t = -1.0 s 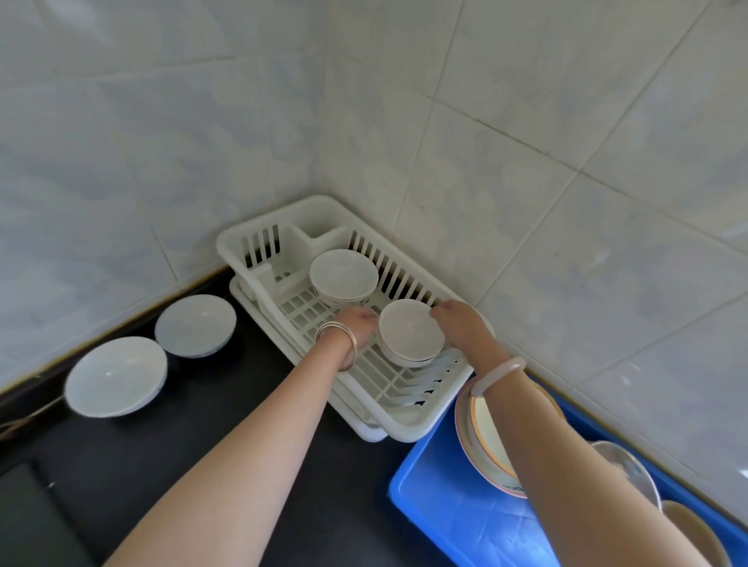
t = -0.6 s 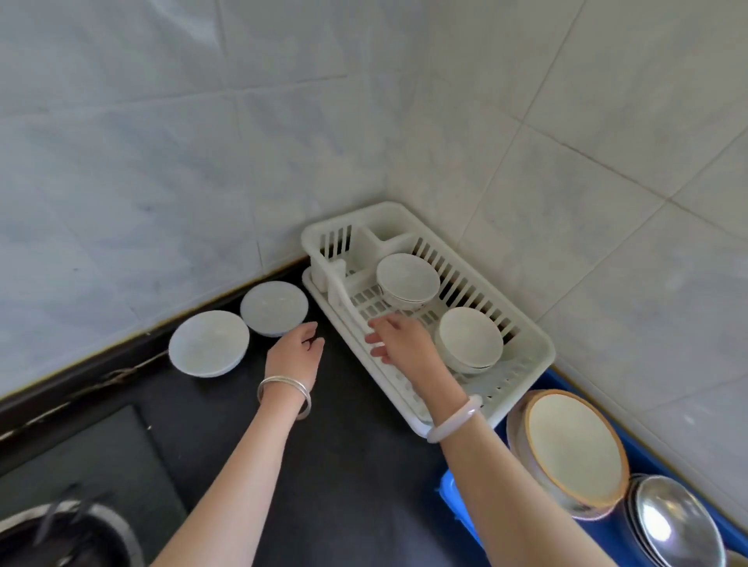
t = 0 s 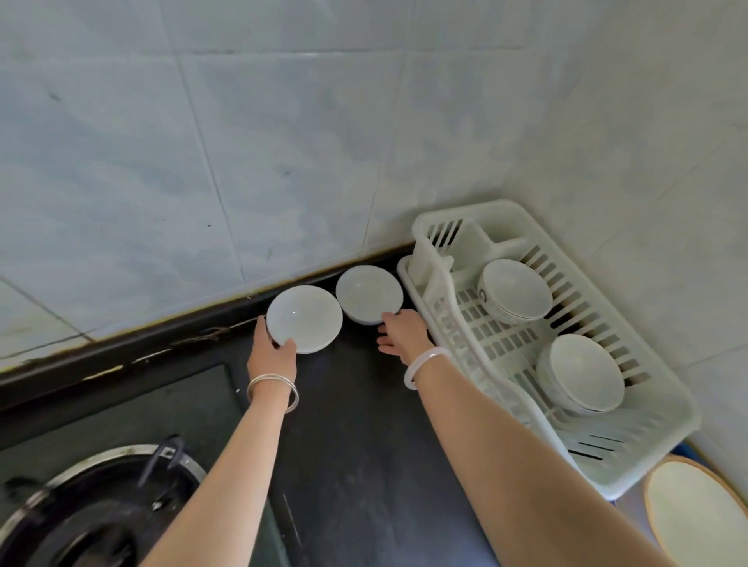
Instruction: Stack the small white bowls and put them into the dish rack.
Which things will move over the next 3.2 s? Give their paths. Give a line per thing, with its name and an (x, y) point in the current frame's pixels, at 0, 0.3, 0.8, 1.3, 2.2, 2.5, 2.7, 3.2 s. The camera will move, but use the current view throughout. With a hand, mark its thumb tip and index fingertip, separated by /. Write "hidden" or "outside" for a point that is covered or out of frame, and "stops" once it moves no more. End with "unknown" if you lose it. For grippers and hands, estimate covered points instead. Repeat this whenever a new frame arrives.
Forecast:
small white bowl with blue rim: (369, 293) (372, 290) (310, 305) (306, 313) (480, 280) (529, 313) (526, 328) (517, 343)
small white bowl: (304, 319) (304, 318) (302, 331) (307, 327) (473, 293) (518, 325) (514, 340) (507, 353)
left hand: (288, 342)/(261, 317) (286, 341)/(269, 317) (261, 324)/(272, 321) (273, 324)/(270, 311) (434, 282)/(441, 267) (485, 301)/(489, 290) (485, 310)/(488, 303) (484, 321)/(484, 316)
right hand: (382, 317)/(382, 318) (391, 314)/(390, 307) (344, 308)/(342, 313) (340, 316)/(344, 314) (512, 301)/(506, 293) (551, 339)/(549, 337) (539, 353)/(545, 358) (526, 373)/(530, 372)

